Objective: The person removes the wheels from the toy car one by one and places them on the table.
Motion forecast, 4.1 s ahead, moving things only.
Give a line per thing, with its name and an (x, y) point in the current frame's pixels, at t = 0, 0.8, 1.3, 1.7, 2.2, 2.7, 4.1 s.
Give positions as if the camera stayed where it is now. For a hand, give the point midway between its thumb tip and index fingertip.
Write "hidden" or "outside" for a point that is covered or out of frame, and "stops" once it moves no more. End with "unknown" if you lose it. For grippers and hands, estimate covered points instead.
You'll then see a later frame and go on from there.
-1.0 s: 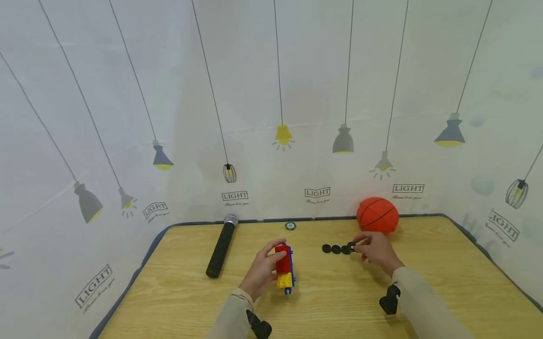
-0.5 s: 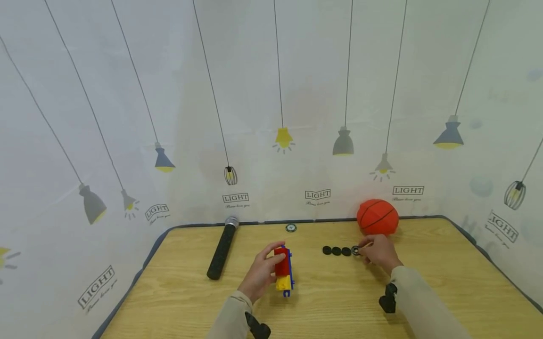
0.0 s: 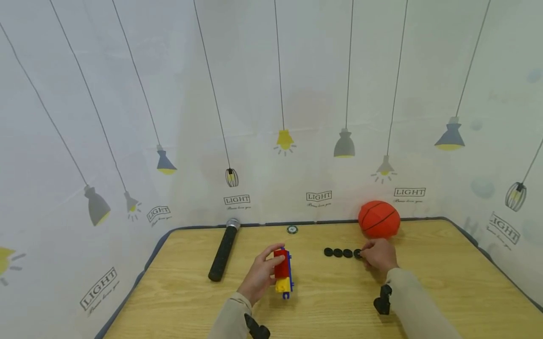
red, yellow and blue toy car: (283, 272) (285, 272) (287, 273) (289, 273) (291, 272) (294, 269) (302, 263)
right hand: (358, 248) (357, 249) (358, 249) (358, 244) (344, 237) (318, 245) (311, 257)

